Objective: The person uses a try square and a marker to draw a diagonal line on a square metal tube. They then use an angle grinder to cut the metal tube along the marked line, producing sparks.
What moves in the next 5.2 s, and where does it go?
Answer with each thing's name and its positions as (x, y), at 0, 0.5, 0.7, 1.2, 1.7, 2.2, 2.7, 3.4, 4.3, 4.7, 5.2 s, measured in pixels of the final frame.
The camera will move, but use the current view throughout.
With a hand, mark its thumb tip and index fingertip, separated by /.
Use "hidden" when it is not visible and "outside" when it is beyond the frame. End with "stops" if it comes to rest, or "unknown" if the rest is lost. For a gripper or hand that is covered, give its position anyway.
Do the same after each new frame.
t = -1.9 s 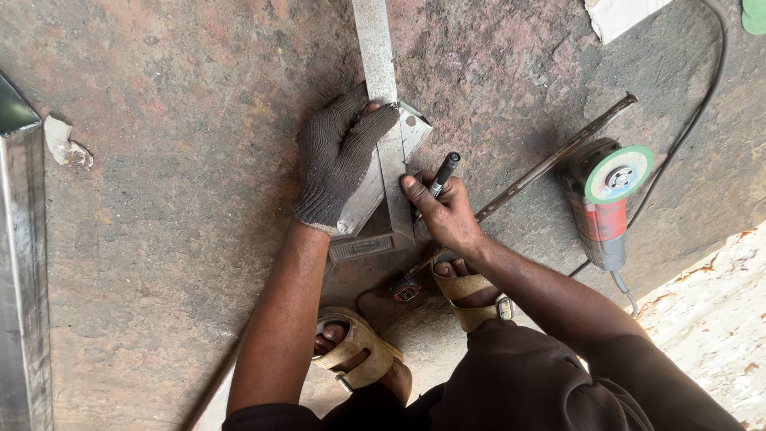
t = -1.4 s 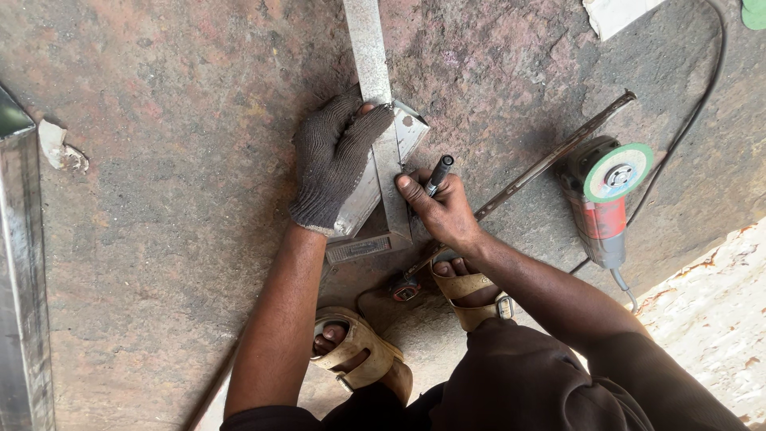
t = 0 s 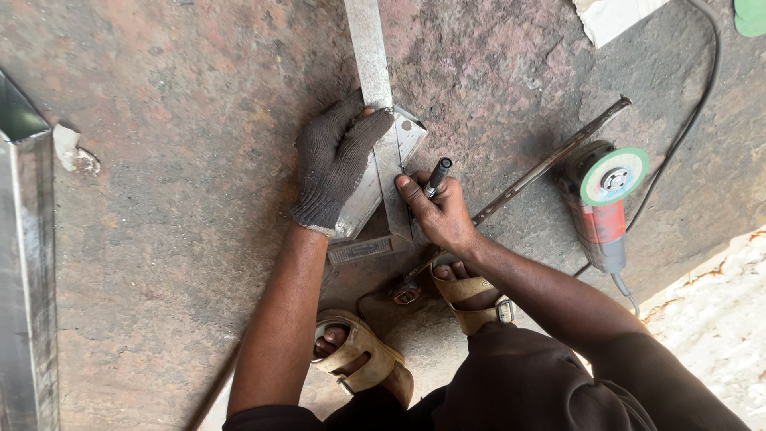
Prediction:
steel try square: (385, 141) (380, 130) (379, 109) (381, 107) (382, 109) (384, 110) (382, 114) (393, 119) (388, 117) stops
long square metal tube: (354, 219) (350, 213) (356, 200) (405, 113) (407, 113) (409, 115) (408, 121) (249, 294) (249, 301) (252, 295) (253, 296)
left hand: (377, 112)/(387, 105) (376, 112)/(382, 108) (379, 120)/(379, 114) (377, 107)/(377, 95) (380, 110)/(380, 101) (376, 110)/(378, 103) (380, 114)/(380, 109) (390, 119)/(388, 111) stops
right hand: (400, 180)/(412, 209) (403, 177)/(410, 205) (403, 175)/(409, 199) (403, 179)/(413, 204) (403, 182)/(417, 207) (404, 185)/(419, 211) (402, 186)/(416, 211) (405, 188)/(410, 210) (402, 186)/(401, 198) stops

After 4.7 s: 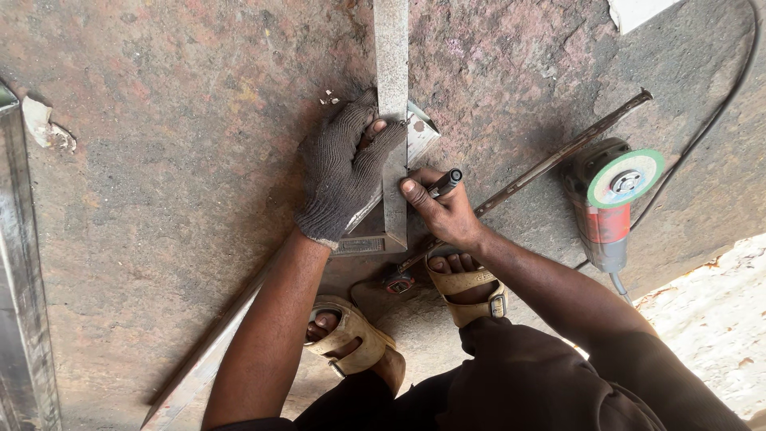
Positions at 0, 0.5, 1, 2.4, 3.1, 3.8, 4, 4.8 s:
black marker pen: (439, 188) (439, 187) (440, 184) (441, 198) (436, 192) (438, 170) stops
long square metal tube: (245, 309) (247, 310) (239, 307) (230, 270) (234, 308) (252, 313) (257, 306) (300, 269)
left hand: (390, 124)/(391, 113) (392, 123)/(393, 109) (393, 122)/(387, 100) (389, 126)/(389, 114) (388, 128)/(386, 108) (402, 127)/(382, 87) (403, 123)/(379, 69) (397, 194)/(391, 115)
right hand: (405, 187)/(401, 197) (406, 184)/(402, 199) (406, 183)/(410, 203) (405, 191)/(419, 213) (402, 187)/(410, 209) (404, 168)/(410, 188) (404, 166)/(409, 187) (404, 161)/(410, 183)

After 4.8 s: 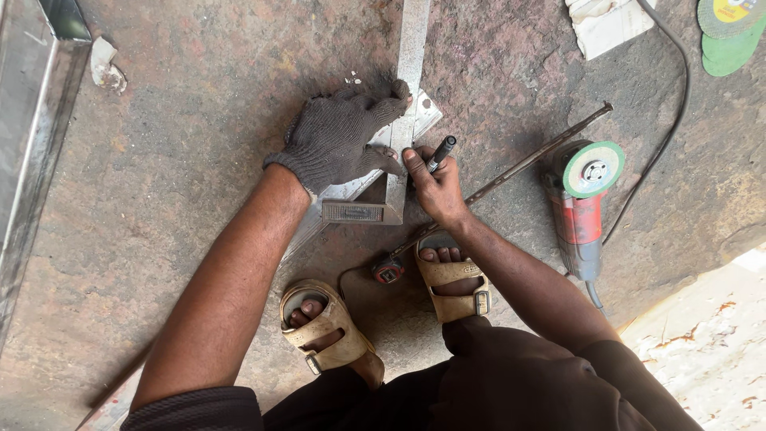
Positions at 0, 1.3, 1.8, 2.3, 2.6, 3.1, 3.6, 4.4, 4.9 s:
steel try square: (405, 108) (406, 108) (409, 110) (409, 110) (408, 110) (407, 114) (407, 113) (406, 112) (410, 90)
black marker pen: (436, 160) (421, 207) (414, 217) (417, 217) (416, 216) (418, 214) (417, 214) (413, 207) (410, 201)
long square metal tube: (305, 230) (341, 191) (341, 191) (342, 190) (341, 191) (340, 193) (340, 193) (340, 191) (425, 109)
left hand: (403, 168)/(406, 97) (396, 167)/(402, 98) (397, 165)/(406, 93) (393, 162)/(404, 98) (393, 155)/(407, 92) (399, 165)/(405, 95) (396, 163)/(404, 98) stops
right hand: (408, 154)/(410, 178) (389, 211)/(415, 185) (388, 227)/(406, 204) (388, 226)/(405, 205) (388, 225)/(407, 203) (389, 226)/(411, 195) (395, 224)/(408, 200) (385, 230)/(401, 193) (380, 231)/(400, 185)

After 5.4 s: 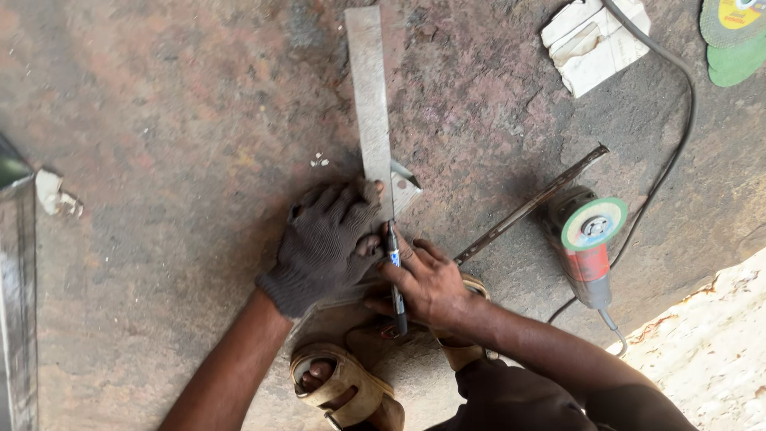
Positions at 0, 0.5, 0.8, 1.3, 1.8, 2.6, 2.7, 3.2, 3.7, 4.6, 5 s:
black marker pen: (396, 278) (397, 282) (398, 280) (396, 281) (395, 282) (401, 281) (398, 278) (433, 268) (440, 148) (438, 147) (456, 219)
long square metal tube: (406, 192) (405, 192) (407, 193) (404, 194) (403, 194) (404, 192) (402, 192) (213, 387) (226, 360) stops
left hand: (375, 238)/(375, 185) (380, 241)/(382, 188) (378, 241)/(382, 189) (377, 239)/(377, 185) (377, 234)/(376, 189) (379, 231)/(377, 191) (381, 231)/(375, 195) (375, 222)/(370, 173) (378, 219)/(367, 166) (379, 219)/(375, 168) (382, 221)/(374, 171)
right hand: (380, 305)/(387, 269) (379, 306)/(388, 278) (376, 308)/(389, 275) (375, 309)/(385, 273) (377, 309)/(386, 274) (377, 309)/(387, 269) (376, 306)/(389, 264) (389, 277)/(414, 238) (406, 147)/(412, 123) (392, 146)/(408, 123) (424, 205)/(430, 178)

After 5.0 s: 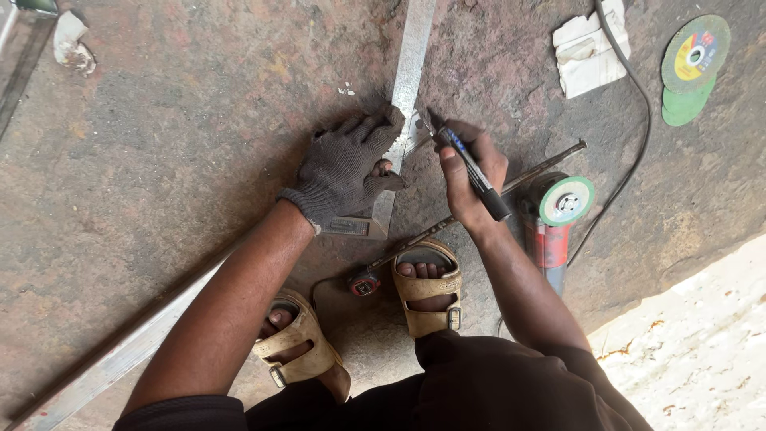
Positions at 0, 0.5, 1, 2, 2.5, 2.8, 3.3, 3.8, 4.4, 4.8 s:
steel try square: (402, 108) (401, 109) (395, 113) (397, 113) (400, 109) (405, 98) (422, 80) (423, 68) (423, 70) (419, 81)
black marker pen: (470, 168) (458, 162) (479, 160) (475, 196) (474, 183) (474, 178) (479, 171) (469, 168) (468, 171) (474, 162)
long square metal tube: (203, 285) (205, 287) (203, 284) (205, 282) (198, 278) (191, 285) (231, 247) (239, 226) (236, 236) (224, 264)
left hand: (393, 170)/(396, 119) (393, 169)/(396, 117) (405, 185)/(395, 117) (394, 171)/(395, 116) (392, 161)/(394, 111) (402, 178)/(401, 115) (394, 175)/(397, 141) (394, 181)/(406, 131) (395, 178)/(405, 130) (399, 176)/(394, 140)
right hand: (446, 147)/(450, 129) (431, 144)/(433, 126) (449, 139)/(440, 124) (446, 174)/(435, 167) (444, 160)/(447, 143) (446, 160)/(453, 146) (459, 156)/(452, 141) (444, 152)/(442, 140) (442, 154)/(441, 141) (454, 146)/(451, 131)

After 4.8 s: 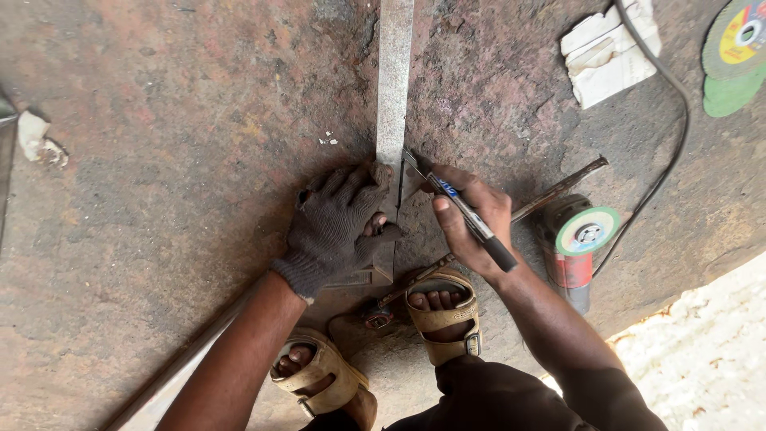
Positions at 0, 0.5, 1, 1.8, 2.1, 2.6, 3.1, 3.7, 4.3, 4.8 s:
steel try square: (389, 144) (388, 183) (361, 252) (460, 197) (466, 147) (410, 220) stops
black marker pen: (464, 212) (453, 250) (494, 281) (529, 207) (524, 143) (459, 224) (434, 240) (435, 236) (437, 233) (484, 220)
long square metal tube: (209, 344) (196, 391) (207, 366) (222, 332) (216, 338) (228, 331) (233, 323) (235, 321) (232, 316) (224, 322)
left hand: (387, 221)/(380, 181) (402, 233)/(385, 164) (374, 236)/(347, 166) (331, 260)/(284, 217) (339, 275)/(293, 215) (346, 270)/(304, 224) (351, 262)/(306, 215) (346, 255)/(302, 211) (350, 261)/(305, 210) (345, 272)/(301, 213)
right hand: (439, 199)/(438, 174) (426, 235)/(428, 210) (476, 261)/(461, 244) (484, 198)/(490, 189) (487, 151)/(480, 152) (435, 220)/(428, 200) (397, 235)/(397, 213) (401, 229)/(401, 209) (403, 229)/(406, 203) (453, 211)/(469, 188)

